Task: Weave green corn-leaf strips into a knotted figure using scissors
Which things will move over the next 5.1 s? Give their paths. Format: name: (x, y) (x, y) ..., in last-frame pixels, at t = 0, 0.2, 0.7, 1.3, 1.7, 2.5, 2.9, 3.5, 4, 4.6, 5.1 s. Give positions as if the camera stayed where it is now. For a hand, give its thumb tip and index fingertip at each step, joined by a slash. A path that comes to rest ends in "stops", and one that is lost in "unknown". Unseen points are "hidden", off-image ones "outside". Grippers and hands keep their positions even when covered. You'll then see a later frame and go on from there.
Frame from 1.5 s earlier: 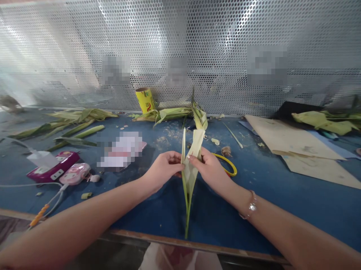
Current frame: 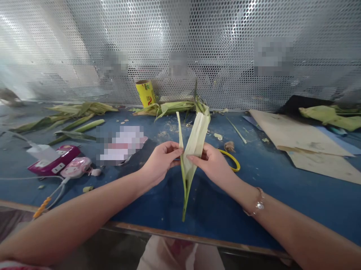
split green corn leaf: (190, 160) (190, 159) (196, 149) (188, 138) (178, 137) (177, 146) (183, 159) (184, 157) (183, 160) (186, 161) (185, 162)
left hand: (186, 149)/(183, 151) (188, 153)/(184, 149) (191, 158)/(188, 156) (186, 149)/(182, 148) (184, 146)/(180, 147) (178, 143)/(180, 144) (189, 157)/(186, 158) (189, 157)/(186, 150) (189, 152)/(187, 155) (188, 148)/(185, 150) (190, 152)/(184, 151)
right hand: (188, 157)/(188, 148) (190, 155)/(190, 146) (196, 147)/(196, 143) (189, 153)/(188, 154) (189, 154)/(188, 158) (192, 156)/(188, 156) (184, 159)/(187, 150) (190, 154)/(189, 152) (189, 155)/(188, 155) (190, 152)/(190, 154) (190, 155)/(186, 153)

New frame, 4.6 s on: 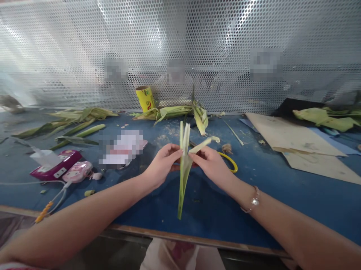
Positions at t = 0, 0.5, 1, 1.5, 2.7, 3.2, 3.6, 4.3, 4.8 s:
split green corn leaf: (185, 164) (184, 164) (189, 166) (191, 164) (187, 166) (189, 166) (188, 169) (188, 173) (187, 176)
left hand: (187, 151)/(184, 152) (189, 155)/(183, 154) (189, 163)/(187, 156) (189, 159)/(187, 154) (185, 157)/(184, 156) (188, 160)/(186, 158) (186, 153)/(186, 152) (187, 156)/(186, 154) (190, 159)/(190, 157)
right hand: (189, 154)/(189, 156) (189, 157)/(185, 155) (188, 158)/(189, 153) (190, 154)/(189, 151) (187, 161)/(191, 164) (188, 155)/(188, 153) (187, 157)/(184, 148) (192, 158)/(187, 148) (194, 158)/(188, 151)

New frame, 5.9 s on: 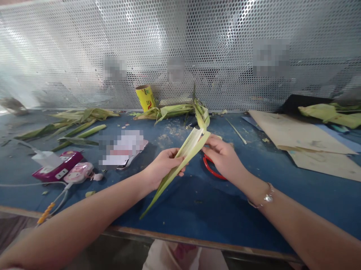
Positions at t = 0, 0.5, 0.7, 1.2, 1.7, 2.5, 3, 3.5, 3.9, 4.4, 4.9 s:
split green corn leaf: (180, 161) (177, 159) (174, 160) (181, 164) (191, 163) (185, 165) (187, 165) (185, 168) (185, 167) (190, 167) (187, 173)
left hand: (190, 158)/(187, 159) (185, 154)/(180, 155) (183, 152)/(178, 153) (184, 152)/(176, 147) (186, 157)/(181, 150) (185, 162)/(181, 157) (187, 162)/(185, 158) (187, 156)/(183, 158) (188, 157)/(185, 159) (188, 155)/(187, 158) (185, 155)/(182, 161)
right hand: (202, 147)/(194, 145) (208, 142)/(207, 128) (209, 139)/(204, 130) (180, 163)/(183, 147) (188, 154)/(186, 151) (188, 159)/(183, 156) (189, 162)/(184, 155) (191, 163)/(191, 163) (190, 159)/(191, 158) (187, 160)/(183, 157) (190, 164)/(187, 166)

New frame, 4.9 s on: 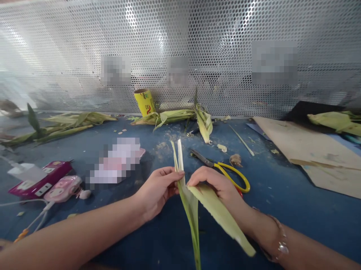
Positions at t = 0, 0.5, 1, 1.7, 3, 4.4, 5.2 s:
split green corn leaf: (189, 197) (194, 192) (196, 188) (188, 189) (195, 171) (185, 164) (196, 167)
left hand: (187, 172)/(183, 179) (195, 184)/(183, 175) (190, 175)/(186, 178) (180, 165)/(177, 171) (193, 178)/(187, 178) (190, 175)/(182, 169) (197, 185)/(186, 180)
right hand: (193, 187)/(190, 190) (185, 186)/(185, 179) (191, 178)/(191, 180) (192, 183)/(190, 182) (193, 176)/(192, 166) (196, 170)/(194, 160) (187, 176)/(188, 172)

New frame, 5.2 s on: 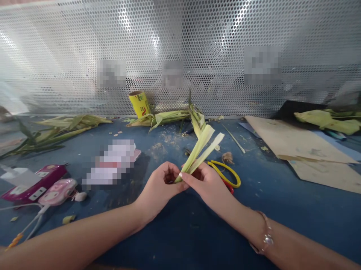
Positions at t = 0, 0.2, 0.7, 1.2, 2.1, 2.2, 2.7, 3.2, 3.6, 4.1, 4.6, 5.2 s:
split green corn leaf: (189, 165) (182, 170) (181, 174) (181, 177) (181, 181) (182, 180) (183, 183) (184, 180) (186, 178) (185, 185) (185, 183) (188, 179)
left hand: (190, 182)/(179, 178) (190, 181)/(178, 178) (182, 169)/(179, 171) (183, 172)/(179, 174) (185, 174)/(182, 178) (185, 174)/(183, 178) (183, 172)/(178, 178) (184, 174)/(180, 176) (183, 170)/(179, 175) (182, 169)/(177, 174) (183, 168)/(178, 174) (192, 188)/(184, 179)
right hand: (180, 174)/(181, 171) (184, 174)/(183, 167) (189, 167)/(188, 163) (190, 171)/(189, 168) (183, 178)/(191, 170) (182, 177)/(186, 171) (186, 179)/(184, 180) (182, 175)/(185, 175) (180, 178)/(181, 176) (182, 180)/(184, 179) (181, 179)/(187, 178) (184, 172)/(186, 177)

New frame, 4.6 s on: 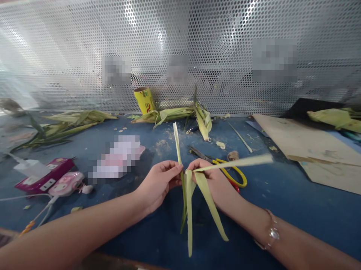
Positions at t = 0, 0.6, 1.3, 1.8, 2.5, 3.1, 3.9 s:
split green corn leaf: (189, 180) (192, 176) (193, 172) (188, 170) (186, 172) (190, 174) (155, 142)
left hand: (187, 164)/(183, 171) (196, 185)/(188, 176) (191, 179)/(187, 174) (192, 176)/(189, 174) (188, 172)/(187, 175) (194, 175)/(189, 172) (166, 149)/(168, 152)
right hand: (185, 175)/(191, 175) (188, 169)/(191, 174) (193, 161)/(194, 168) (189, 176)/(184, 177) (188, 178)/(180, 178) (189, 171)/(196, 181) (217, 172)/(217, 162)

